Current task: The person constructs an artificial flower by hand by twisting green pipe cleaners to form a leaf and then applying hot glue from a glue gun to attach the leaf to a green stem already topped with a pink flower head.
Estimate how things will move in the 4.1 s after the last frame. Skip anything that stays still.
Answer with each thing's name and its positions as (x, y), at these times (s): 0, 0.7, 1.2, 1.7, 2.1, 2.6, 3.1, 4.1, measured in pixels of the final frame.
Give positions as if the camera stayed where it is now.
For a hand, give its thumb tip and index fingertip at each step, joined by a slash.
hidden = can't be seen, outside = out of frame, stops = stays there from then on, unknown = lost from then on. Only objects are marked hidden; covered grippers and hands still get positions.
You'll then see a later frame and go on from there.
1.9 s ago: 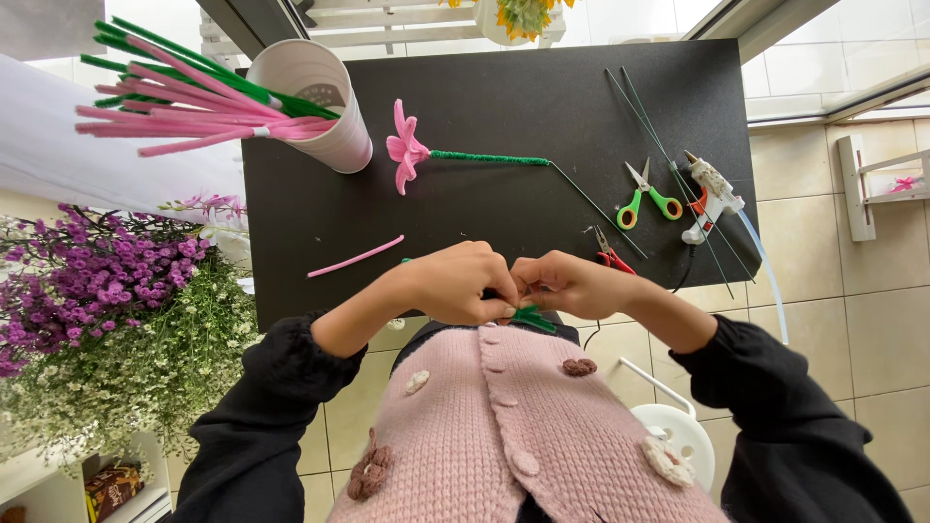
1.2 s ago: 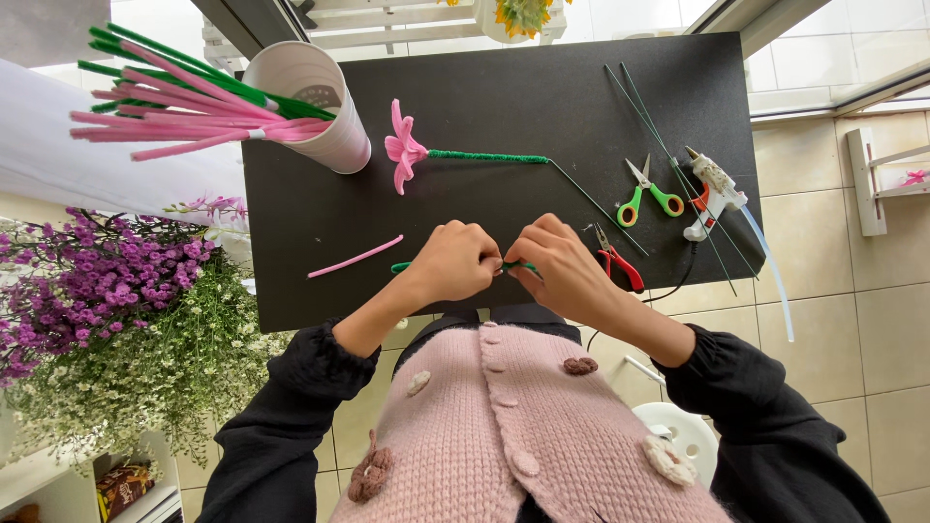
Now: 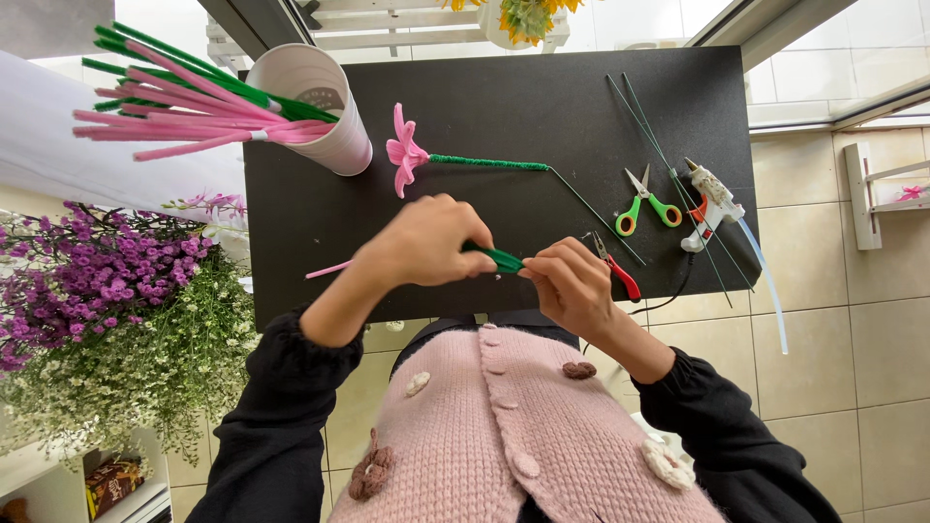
green pipe cleaner leaf: (498, 259) (524, 175) (538, 178) (540, 189) (545, 225) (535, 215) (527, 215) (507, 189)
left hand: (487, 263)/(492, 261) (498, 201)/(504, 190) (519, 235)/(517, 222) (517, 247)/(524, 248) (526, 274)/(529, 274) (522, 268)/(525, 268) (512, 266)/(514, 266) (506, 240)/(510, 241)
right hand: (526, 262)/(522, 269) (510, 231)/(507, 232) (504, 222)/(512, 217) (507, 233)/(511, 221) (544, 204)/(547, 187) (534, 215)/(520, 179) (553, 152)/(547, 147) (506, 223)/(503, 180)

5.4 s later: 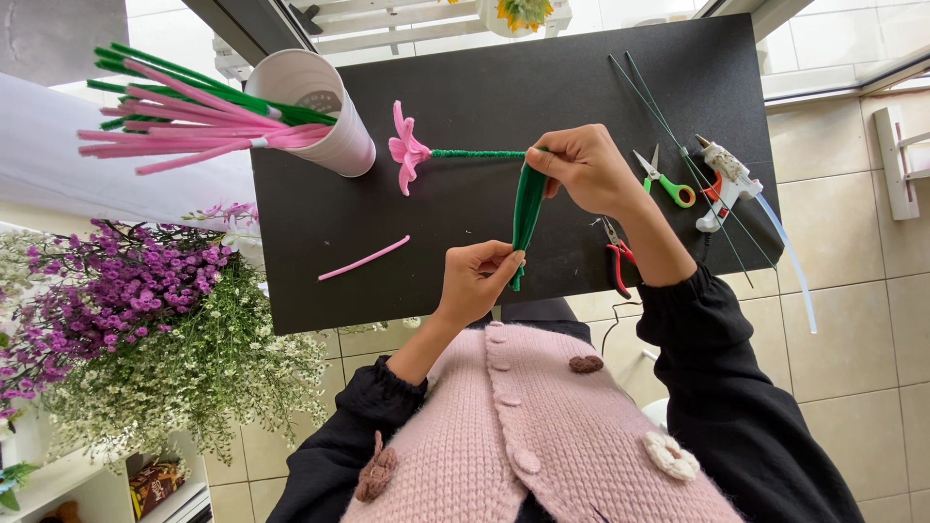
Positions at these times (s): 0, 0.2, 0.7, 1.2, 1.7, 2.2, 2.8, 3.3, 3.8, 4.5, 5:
green pipe cleaner leaf: (527, 208) (522, 207) (536, 213) (531, 207) (521, 176) (524, 182) (520, 186) (511, 190) (506, 199) (523, 206) (527, 208)
left hand: (521, 254)/(523, 252) (515, 255)/(520, 255) (521, 263)/(522, 261) (508, 244)/(518, 256) (507, 229)/(523, 237) (511, 237)/(529, 244) (513, 237)/(530, 240) (515, 239)/(525, 240) (498, 236)/(510, 237) (522, 247)/(529, 246) (525, 249)/(532, 249)
right hand: (529, 151)/(527, 171) (525, 166)/(525, 167) (544, 164)/(548, 166) (545, 195)/(514, 159) (498, 231)/(493, 189) (503, 192)/(513, 165) (531, 130)/(522, 137) (516, 159)/(519, 143) (521, 163)/(518, 150) (541, 156)/(513, 146) (554, 153)/(541, 143)

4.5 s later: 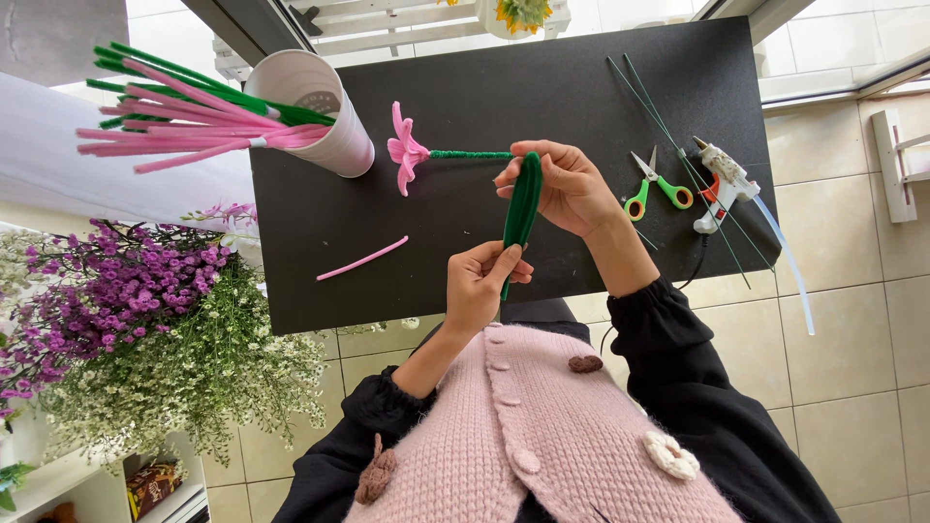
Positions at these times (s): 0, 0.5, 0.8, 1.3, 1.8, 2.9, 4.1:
green pipe cleaner leaf: (522, 206) (525, 208) (515, 201) (510, 203) (501, 184) (503, 198) (512, 215)
left hand: (521, 247)/(528, 247) (523, 250)/(530, 249) (510, 244)/(519, 244) (497, 236)/(510, 236) (497, 227)/(510, 227) (503, 235)/(516, 243) (515, 254)/(525, 261)
right hand: (540, 157)/(512, 147) (552, 154)/(540, 145) (555, 133)/(529, 120) (515, 161)/(518, 159) (492, 212)/(489, 176) (497, 160)/(498, 151) (531, 171)/(485, 176)

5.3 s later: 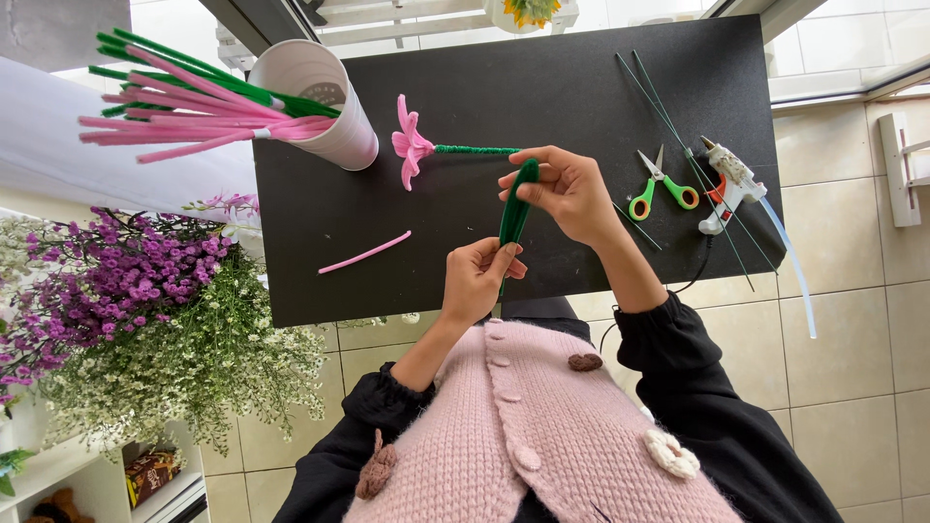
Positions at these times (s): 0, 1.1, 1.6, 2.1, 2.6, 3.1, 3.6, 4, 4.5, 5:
green pipe cleaner leaf: (516, 211) (527, 209) (535, 215) (530, 207) (527, 221) (506, 179) (631, 113) (654, 77) outside outside
pink flower with green stem: (471, 150) (471, 150) (471, 150) (471, 150) (471, 150) (471, 150) (475, 141) (471, 120) outside (561, 53)
left hand: (511, 247)/(522, 254) (522, 250)/(534, 242) (523, 258)/(537, 258) (522, 254)/(532, 255) (521, 259)/(530, 256) (520, 222)/(520, 211) (501, 138)/(481, 148) (495, 115)/(495, 116) (611, 13)/outside (585, 96)/(587, 74)
right hand: (512, 193)/(506, 161) (532, 164)/(520, 162) (532, 164)/(527, 160) (519, 204)/(518, 173) (519, 190)/(519, 166) (522, 229)/(520, 221) (610, 169)/(613, 166) (627, 147)/(632, 144) (619, 56)/(631, 37) (570, 117)/(583, 115)

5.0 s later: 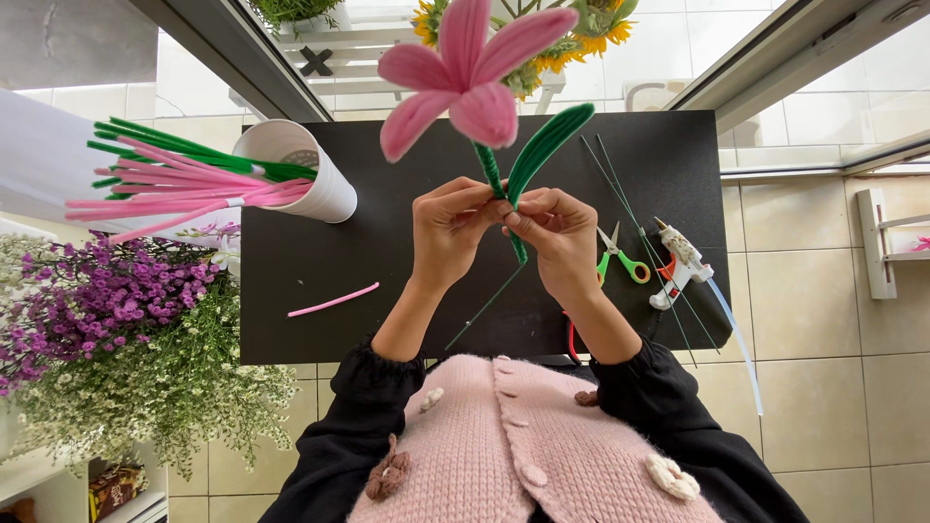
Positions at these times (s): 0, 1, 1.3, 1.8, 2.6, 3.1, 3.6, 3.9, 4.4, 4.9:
green pipe cleaner leaf: (539, 148) (523, 166) (525, 172) (517, 209) (526, 221) stops
pink flower with green stem: (490, 167) (490, 175) (500, 180) (466, 178) (477, 177) (480, 180) (480, 182) (496, 182) (553, 204) (543, 205)
white hot glue gun: (682, 257) (682, 257) (682, 257) (682, 257) (682, 263) (683, 260) (731, 286) (774, 322) (625, 310) (614, 291)
left hand: (512, 202)/(512, 187) (508, 247)/(498, 212) (506, 248)/(496, 218) (485, 240)/(487, 229) (491, 242)/(493, 232) (494, 247)/(497, 237) (495, 247)/(497, 237) (506, 256)/(508, 242) (539, 294)/(544, 279) (529, 295)/(536, 280)
right hand: (505, 213)/(518, 212) (502, 223)/(508, 224) (504, 221)/(506, 221) (512, 230)/(515, 232) (676, 292)/(681, 296) (667, 274)/(679, 283) (699, 285)/(724, 286) (740, 316)/(750, 320) (694, 358)/(625, 294) (657, 309)/(595, 295)

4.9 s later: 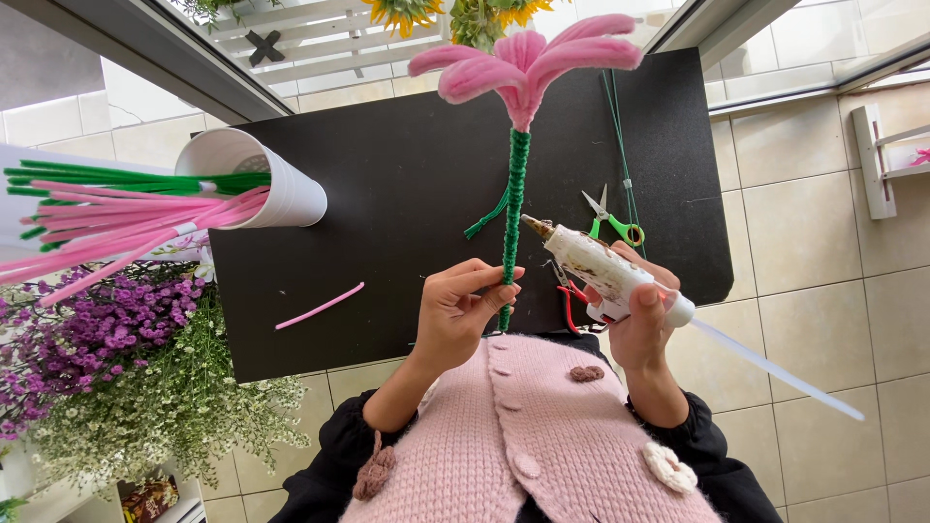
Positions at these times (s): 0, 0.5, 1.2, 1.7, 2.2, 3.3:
pink flower with green stem: (516, 192) (531, 197) (599, 217) (589, 202) (449, 167) (460, 173)
white hot glue gun: (604, 272) (580, 213) (541, 201) (525, 208) (563, 204) (570, 229)
left hand: (515, 287)/(520, 270) (547, 296)/(554, 286) (579, 314)/(591, 317) (572, 304)/(589, 300) (468, 257)/(478, 246) (475, 262)/(485, 251)
right hand: (652, 290)/(586, 276) (537, 230)/(549, 219) (516, 201)/(533, 197) (495, 214)/(504, 204) (630, 179)/(541, 224) (617, 229)/(548, 244)

